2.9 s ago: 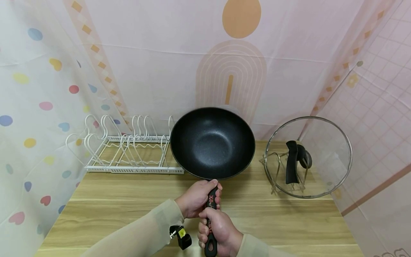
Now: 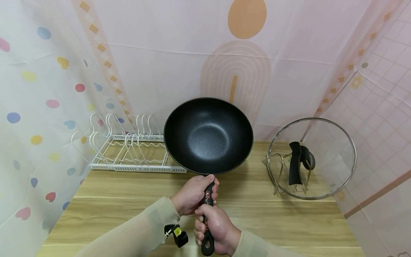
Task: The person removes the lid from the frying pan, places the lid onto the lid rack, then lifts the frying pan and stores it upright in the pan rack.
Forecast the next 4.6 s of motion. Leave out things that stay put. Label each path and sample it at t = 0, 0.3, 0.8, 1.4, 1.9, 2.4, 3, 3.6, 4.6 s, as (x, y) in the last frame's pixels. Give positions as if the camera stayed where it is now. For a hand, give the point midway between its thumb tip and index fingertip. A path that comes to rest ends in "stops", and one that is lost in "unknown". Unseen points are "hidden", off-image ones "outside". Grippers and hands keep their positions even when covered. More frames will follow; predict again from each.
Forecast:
black frying pan: (209, 138) (207, 137) (205, 136) (203, 135) (200, 135) (198, 134) (195, 134) (192, 134) (183, 133)
right hand: (189, 215) (188, 215) (187, 215) (185, 214) (181, 214) (178, 214) (175, 216) (169, 217) (159, 219)

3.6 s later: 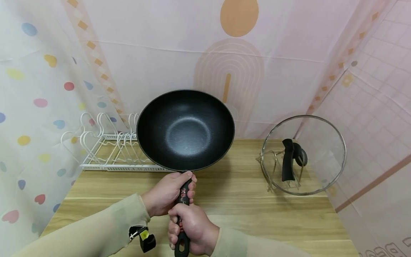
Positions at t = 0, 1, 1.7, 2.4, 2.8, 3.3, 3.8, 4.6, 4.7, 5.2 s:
black frying pan: (186, 132) (177, 131) (167, 131) (158, 130) (153, 129) (150, 127) (146, 126) (138, 122) (138, 121) (135, 119)
left hand: (186, 177) (178, 177) (169, 176) (162, 175) (158, 175) (156, 174) (155, 173) (151, 171) stops
right hand: (163, 217) (153, 218) (144, 219) (137, 217) (134, 215) (131, 215) (130, 214) (133, 216) stops

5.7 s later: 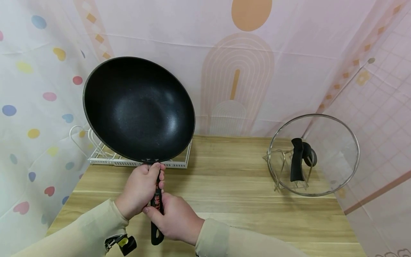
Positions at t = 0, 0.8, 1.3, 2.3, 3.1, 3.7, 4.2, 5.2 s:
black frying pan: (139, 112) (135, 109) (133, 109) (128, 106) (125, 102) (123, 100) (123, 100) (130, 103)
left hand: (154, 166) (151, 165) (150, 164) (147, 163) (143, 162) stops

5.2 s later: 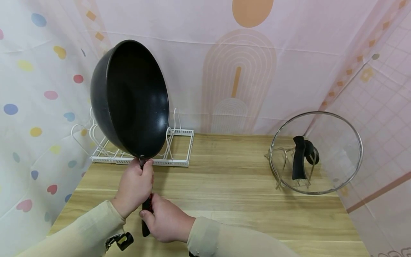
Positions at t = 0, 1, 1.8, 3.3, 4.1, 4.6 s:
black frying pan: (130, 101) (135, 109) (140, 114) (147, 123) (149, 127) (150, 130)
left hand: (143, 163) (144, 166) (145, 170) (148, 173) (150, 176) (151, 178)
right hand: (135, 207) (135, 211) (135, 212) (138, 217) stops

